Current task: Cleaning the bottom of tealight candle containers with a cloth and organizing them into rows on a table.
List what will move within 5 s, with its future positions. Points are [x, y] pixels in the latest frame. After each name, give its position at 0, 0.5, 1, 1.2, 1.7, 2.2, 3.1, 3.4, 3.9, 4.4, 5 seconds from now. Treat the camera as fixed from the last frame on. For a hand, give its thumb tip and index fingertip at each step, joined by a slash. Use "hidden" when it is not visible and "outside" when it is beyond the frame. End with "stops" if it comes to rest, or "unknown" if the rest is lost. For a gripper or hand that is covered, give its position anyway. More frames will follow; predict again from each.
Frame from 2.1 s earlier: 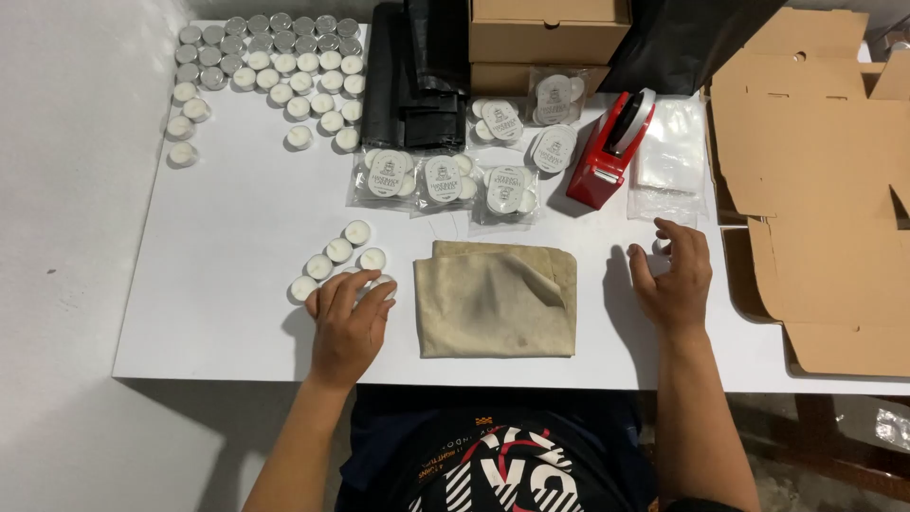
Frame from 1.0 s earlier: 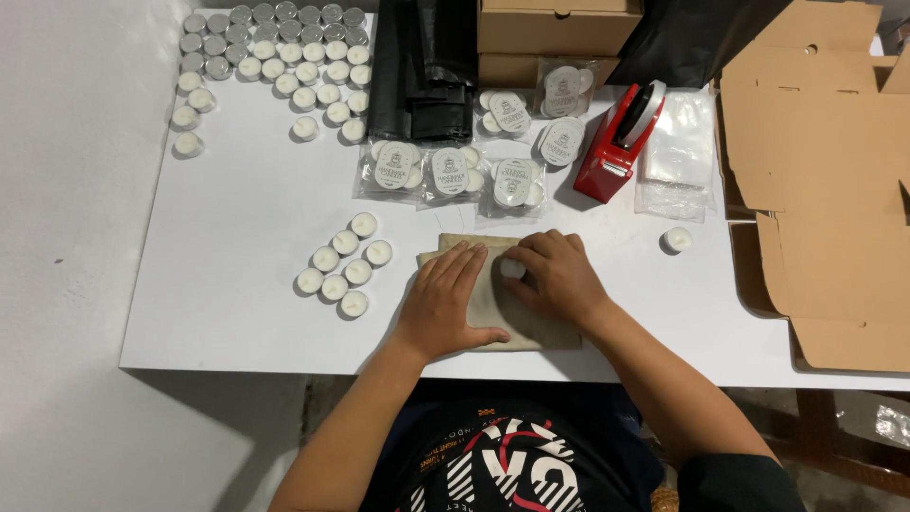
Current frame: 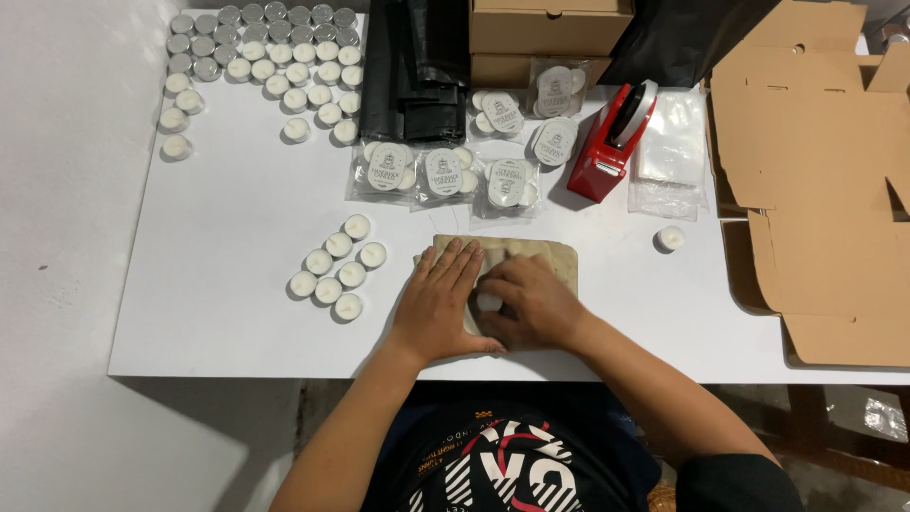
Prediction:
white tealight candle in metal cup: [489, 302] [508, 269] [486, 307] [510, 261] [491, 281] [490, 279] [488, 301] [493, 279] [487, 290] [490, 303] [490, 306]
right hand: [481, 316]/[479, 289] [504, 282]/[502, 256] [481, 320]/[474, 295] [504, 273]/[506, 248] [492, 300]/[492, 271] [486, 289]/[482, 265] [481, 314]/[481, 289] [494, 281]/[486, 268] [480, 298]/[478, 275] [482, 315]/[481, 290] [481, 320]/[482, 293]

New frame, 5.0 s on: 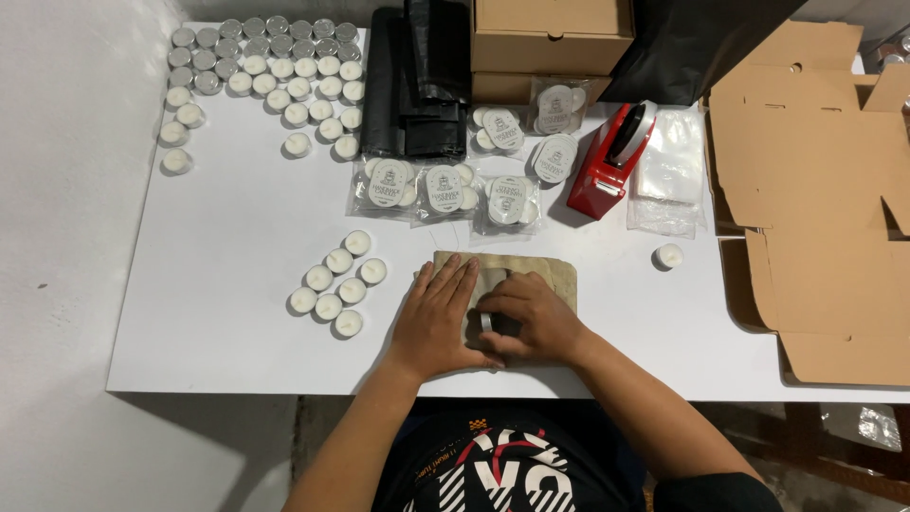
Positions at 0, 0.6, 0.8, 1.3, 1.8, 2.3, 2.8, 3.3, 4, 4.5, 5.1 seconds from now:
white tealight candle in metal cup: [486, 323] [493, 317] [562, 262] [562, 279] [563, 296] [581, 294] [532, 290] [506, 298] [504, 292] [501, 291] [500, 300]
left hand: [500, 361]/[477, 264] [499, 358]/[478, 264] [488, 312]/[442, 249] [430, 280]/[430, 257] [427, 277]/[440, 263] [455, 259]/[464, 244] [493, 337]/[477, 275] [499, 342]/[472, 271] [512, 340]/[473, 272] [508, 340]/[472, 272] [504, 340]/[473, 272]
right hand: [478, 337]/[478, 309] [481, 335]/[482, 308] [550, 270]/[546, 259] [537, 296]/[545, 282] [550, 305]/[549, 292] [563, 291]/[571, 280] [520, 297]/[515, 268] [499, 316]/[495, 284] [503, 305]/[500, 277] [497, 305]/[497, 275] [494, 311]/[495, 285]

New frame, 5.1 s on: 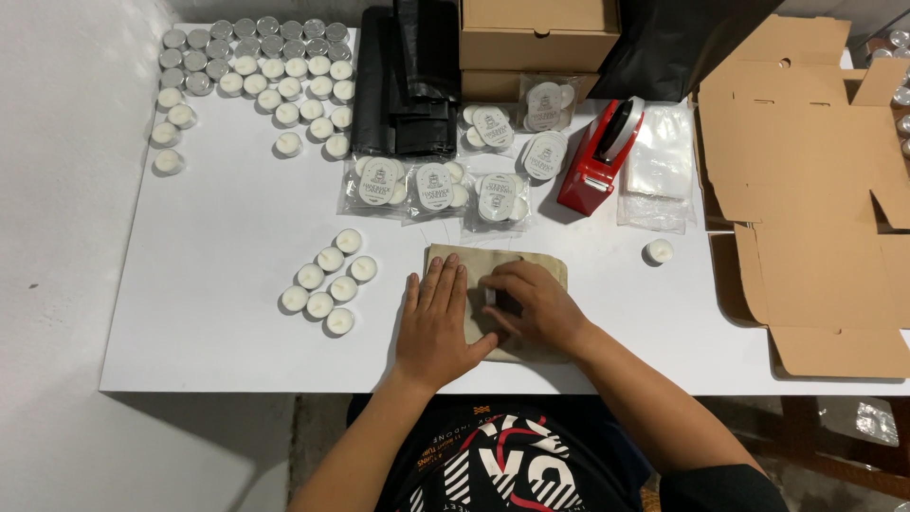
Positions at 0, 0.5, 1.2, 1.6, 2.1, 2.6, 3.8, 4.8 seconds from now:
white tealight candle in metal cup: [491, 296] [490, 295] [487, 316] [488, 299] [486, 291] stops
right hand: [485, 307]/[485, 281] [486, 307]/[483, 279] [481, 330]/[479, 304] [484, 312]/[483, 284] [485, 304]/[484, 275] stops

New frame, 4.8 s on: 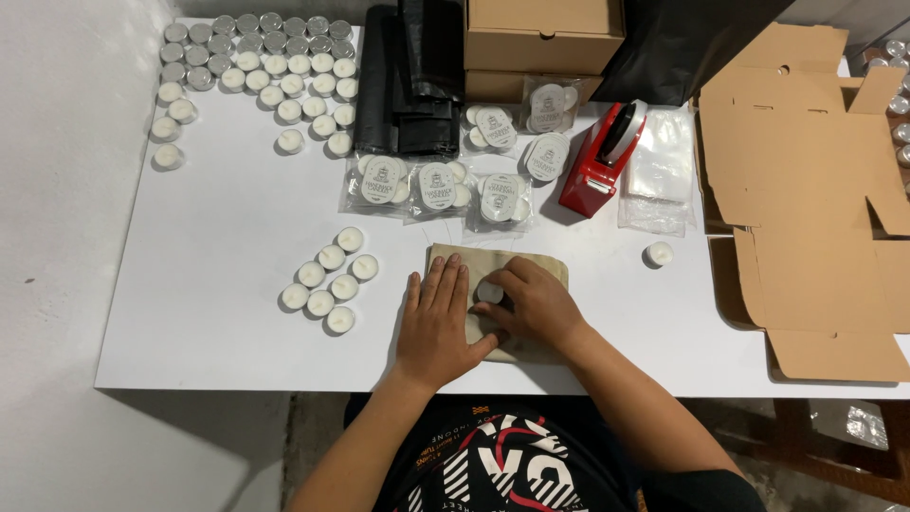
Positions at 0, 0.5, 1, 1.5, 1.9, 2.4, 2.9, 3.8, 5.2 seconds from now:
right hand: [481, 304]/[490, 279] [488, 309]/[481, 284] [486, 309]/[478, 288] [490, 304]/[475, 289] [483, 303]/[485, 279] [489, 289]/[485, 276] [481, 313]/[486, 285] [492, 289]/[486, 277] [495, 285]/[490, 271]

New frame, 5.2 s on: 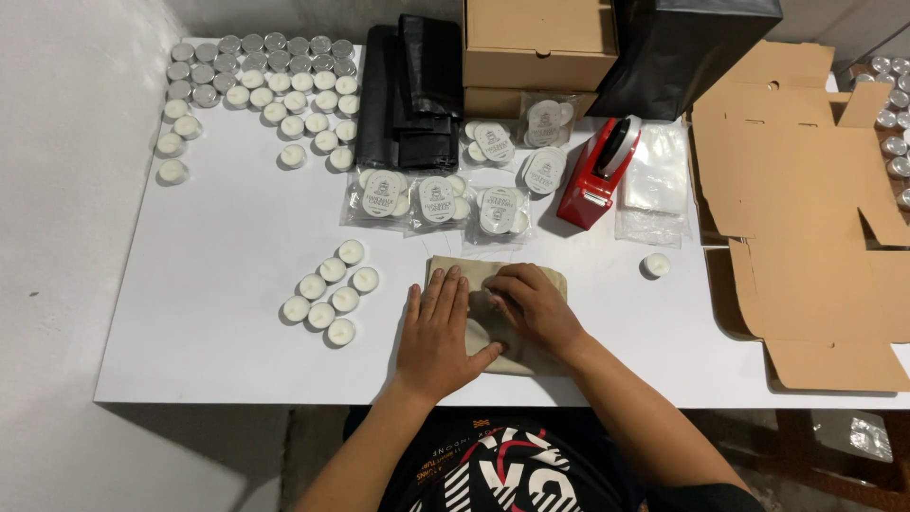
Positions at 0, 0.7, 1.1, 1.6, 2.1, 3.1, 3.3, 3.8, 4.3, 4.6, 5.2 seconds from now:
white tealight candle in metal cup: [492, 296] [484, 298] [578, 281] [688, 272] [684, 271] stops
white tealight candle in metal cup: [340, 331] [340, 331] [340, 331] [340, 331] [340, 331] [340, 334] [342, 333] [356, 336] [486, 310] [487, 305] [492, 310]
left hand: [501, 347]/[466, 280] [498, 349]/[465, 281] [503, 348]/[463, 284] [509, 348]/[465, 283] [502, 349]/[461, 283] [347, 343]/[340, 331] [348, 343]/[345, 335] [370, 338]/[360, 336] [497, 327]/[498, 294] [489, 353]/[472, 270] [499, 369]/[468, 267]
right hand: [493, 297]/[489, 283] [484, 310]/[485, 284] [569, 294]/[568, 265] [682, 283]/[696, 265] [652, 275]/[658, 254] [523, 306]/[526, 293] [530, 300]/[533, 292] [543, 293]/[560, 267] [539, 293]/[547, 270] [489, 320]/[482, 286] [495, 328]/[490, 299]

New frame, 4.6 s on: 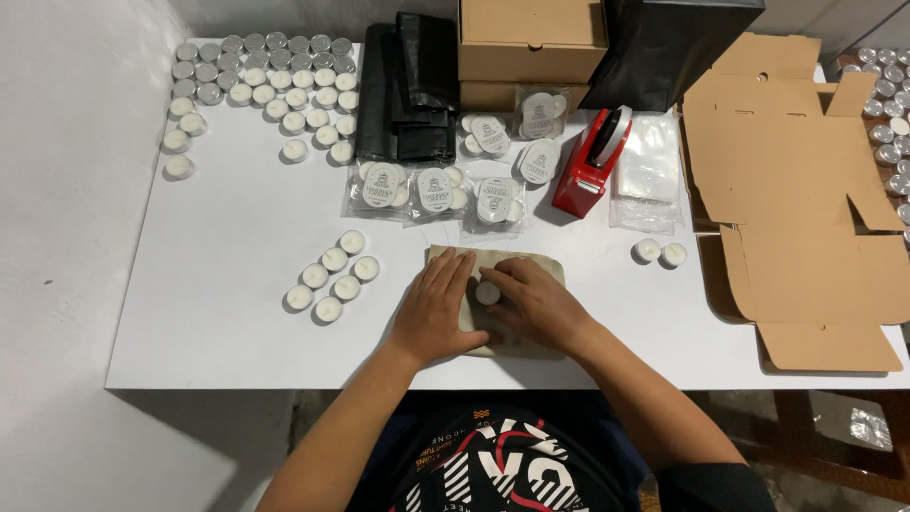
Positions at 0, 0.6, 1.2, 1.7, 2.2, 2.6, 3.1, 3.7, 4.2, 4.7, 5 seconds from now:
white tealight candle in metal cup: [488, 292] [492, 298] [490, 293] [486, 291] [488, 281] [496, 277] [502, 269] [486, 282] [490, 282] [487, 279] [485, 299]
right hand: [490, 306]/[482, 274] [496, 315]/[490, 286] [488, 305]/[487, 280] [479, 306]/[479, 281] [487, 295]/[487, 268] [493, 291]/[495, 265] [494, 282]/[501, 258] [485, 297]/[485, 271] [490, 278]/[483, 270] [486, 286]/[482, 268] [473, 311]/[476, 286]

